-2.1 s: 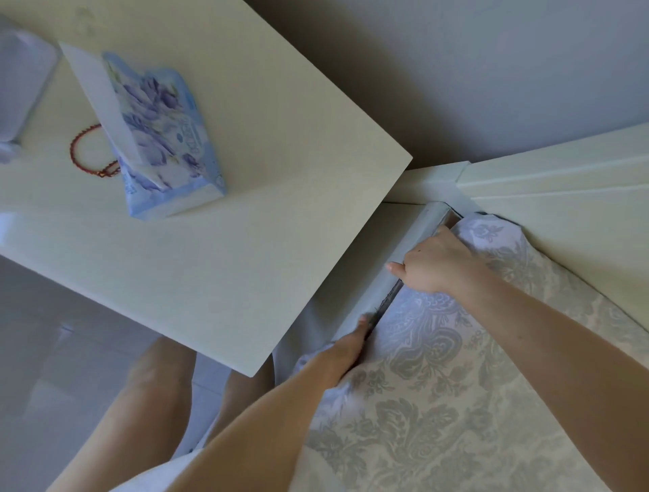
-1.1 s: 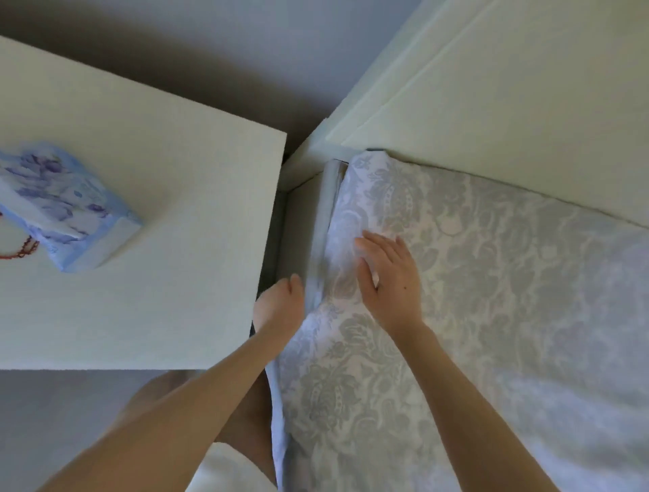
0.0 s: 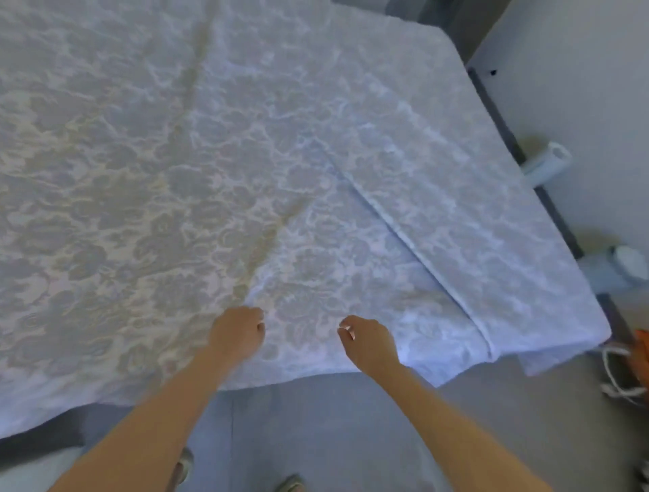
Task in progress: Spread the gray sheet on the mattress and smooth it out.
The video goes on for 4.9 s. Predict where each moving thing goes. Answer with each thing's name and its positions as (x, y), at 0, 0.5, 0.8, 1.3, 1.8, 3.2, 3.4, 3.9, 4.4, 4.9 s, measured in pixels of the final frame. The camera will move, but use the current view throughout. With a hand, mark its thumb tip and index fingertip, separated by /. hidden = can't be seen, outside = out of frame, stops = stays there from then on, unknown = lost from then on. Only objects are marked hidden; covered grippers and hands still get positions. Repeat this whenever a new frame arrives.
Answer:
gray floral bed sheet: (264, 183) (264, 183) (264, 183) (264, 183) (570, 276) (558, 265) (557, 262) (560, 268) (574, 278) (582, 282)
left hand: (257, 317)/(255, 322) (480, 263)/(473, 268) (572, 254)/(564, 259) (630, 289)/(634, 292) (578, 287)/(571, 285) (567, 258)/(561, 252) (572, 249)/(567, 246) (598, 266)/(580, 264) (600, 306)/(567, 302) (606, 330)/(576, 325)
right hand: (344, 324)/(341, 323) (601, 366)/(596, 372) outside/(646, 394) outside (596, 335)/(601, 340) (605, 340)/(597, 346) (606, 341)/(597, 343) (604, 340)/(596, 337) (608, 335)/(611, 341) (612, 340)/(598, 335)

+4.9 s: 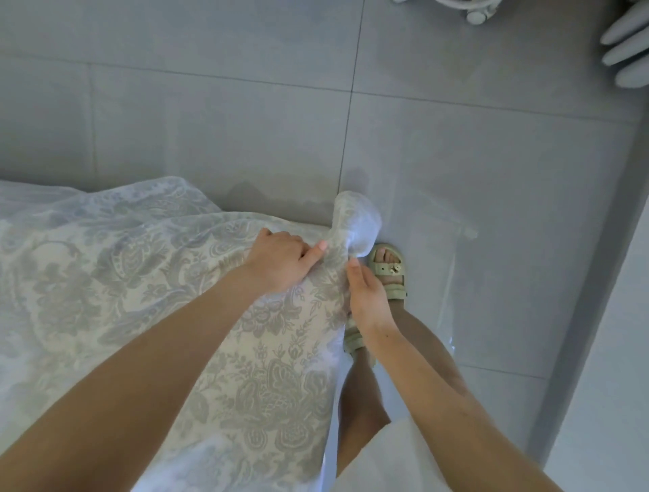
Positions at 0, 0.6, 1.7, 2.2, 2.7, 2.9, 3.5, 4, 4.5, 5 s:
gray floral bed sheet: (193, 355) (132, 435) outside outside (119, 464) (139, 448) (168, 401) (177, 370) (200, 365) (198, 366)
left hand: (330, 243)/(310, 267) (237, 326)/(256, 312) outside outside (266, 322)/(264, 351) (263, 345)/(261, 356) (301, 279)/(290, 309) (300, 266)/(292, 314) (319, 236)/(304, 278) (293, 211)/(297, 228)
right hand: (351, 256)/(333, 278) (287, 306)/(260, 295) (168, 415)/(174, 397) (134, 412)/(138, 399) (372, 384)/(355, 368) (291, 354)/(255, 359) (338, 282)/(306, 269) (296, 293)/(261, 316) (353, 291)/(312, 297) (310, 281)/(324, 256)

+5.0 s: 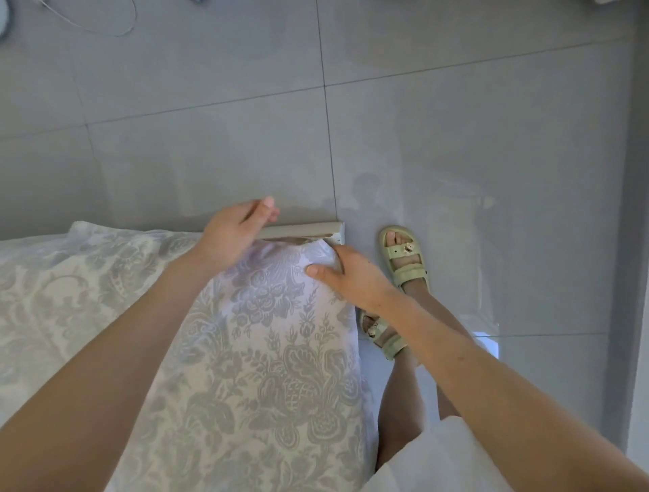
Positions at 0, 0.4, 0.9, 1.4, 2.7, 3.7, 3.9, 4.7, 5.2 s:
gray floral bed sheet: (213, 370) (167, 388) (158, 366) (171, 366) (184, 369) (82, 471) stops
left hand: (272, 197)/(283, 216) (183, 259)/(197, 261) (171, 222)/(177, 245) (175, 227)/(168, 246) (224, 221)/(219, 235) (74, 213)/(111, 238) outside unknown
right hand: (304, 264)/(319, 240) (286, 251)/(298, 262) (246, 238)/(269, 259) (217, 272)/(250, 261) (378, 238)/(358, 244) (173, 115)/(207, 149) outside unknown

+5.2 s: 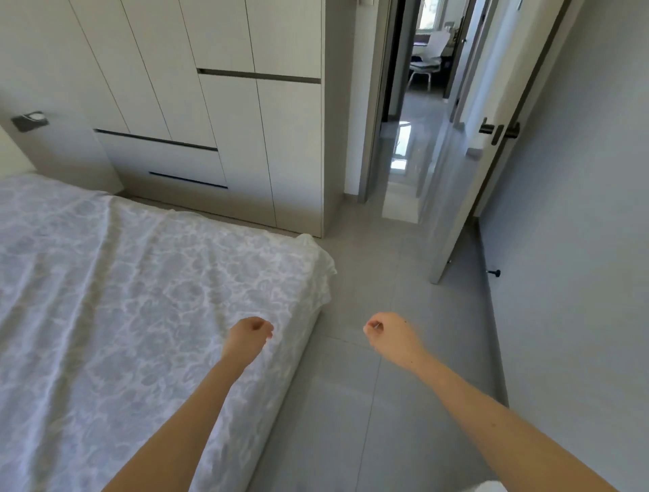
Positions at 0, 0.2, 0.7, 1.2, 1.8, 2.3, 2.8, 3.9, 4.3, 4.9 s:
gray floral bed sheet: (122, 314) (122, 314) (122, 314) (122, 314) (247, 222) (264, 211) (258, 223) (279, 273) (285, 268) (294, 262)
left hand: (267, 325)/(273, 336) (282, 278)/(288, 286) (291, 230)/(297, 234) (300, 247)/(307, 248) (305, 230)/(311, 232) (328, 231)/(333, 225) (334, 238)/(338, 231) (322, 253)/(320, 252) (316, 250)/(313, 254) (309, 247)/(311, 247)
right hand: (367, 326)/(367, 336) (367, 271)/(369, 278) (332, 213)/(337, 219) (301, 227)/(302, 225) (314, 217)/(304, 223) (324, 208)/(317, 217) (324, 212)/(326, 221) (327, 263)/(325, 267) (326, 259)/(317, 260) (326, 259)/(317, 262)

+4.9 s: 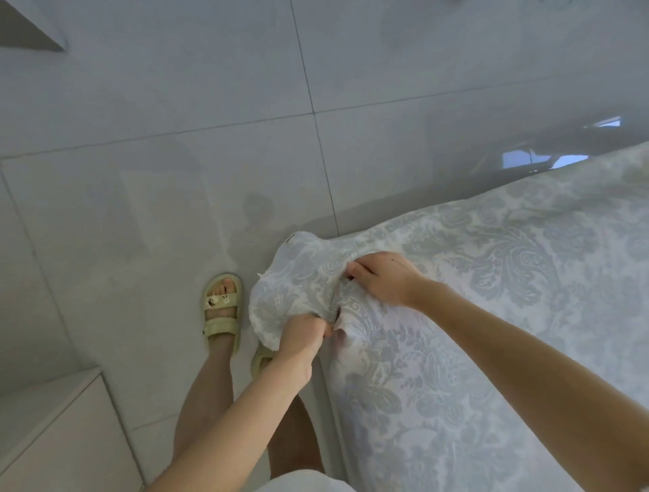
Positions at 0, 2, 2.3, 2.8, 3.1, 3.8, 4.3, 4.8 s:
gray floral bed sheet: (497, 304) (644, 432) (628, 425) (618, 423) (585, 413) (507, 372) (488, 363) (505, 352)
left hand: (325, 333)/(327, 328) (406, 348)/(429, 357) (476, 379)/(500, 363) (449, 401)/(474, 419) (393, 354)/(415, 368) (360, 282)/(337, 315) (322, 300)/(319, 309) (323, 309)/(337, 329)
right hand: (347, 258)/(351, 278) (472, 422)/(458, 445) (449, 330)/(447, 361) (451, 299)/(448, 337) (432, 411)/(403, 364) (351, 293)/(361, 308) (348, 276)/(360, 293) (363, 251)/(366, 266)

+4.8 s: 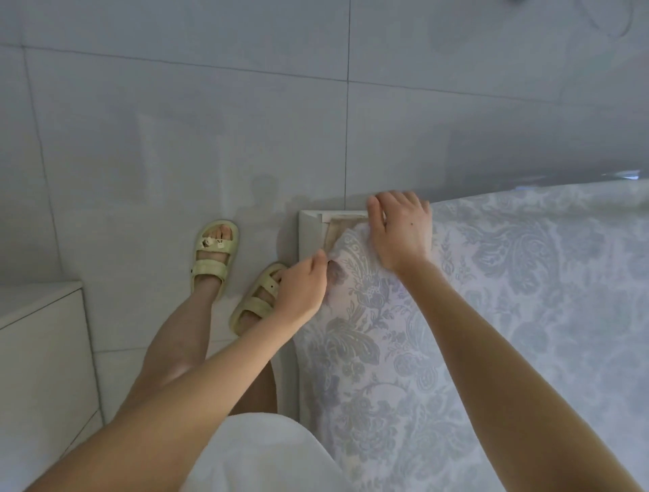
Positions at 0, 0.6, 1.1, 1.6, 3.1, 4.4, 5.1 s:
gray floral bed sheet: (487, 335) (458, 332) (478, 330) (472, 333) (455, 374) (590, 442) outside
left hand: (322, 249)/(329, 275) (324, 219)/(322, 251) (406, 197)/(404, 234) (337, 185)/(352, 211) (320, 327)/(350, 334) (390, 379)/(416, 360) outside
right hand: (374, 198)/(373, 218) (360, 206)/(386, 237) (446, 192)/(434, 220) (425, 186)/(435, 216) (298, 313)/(336, 312) (401, 440)/(425, 420) outside

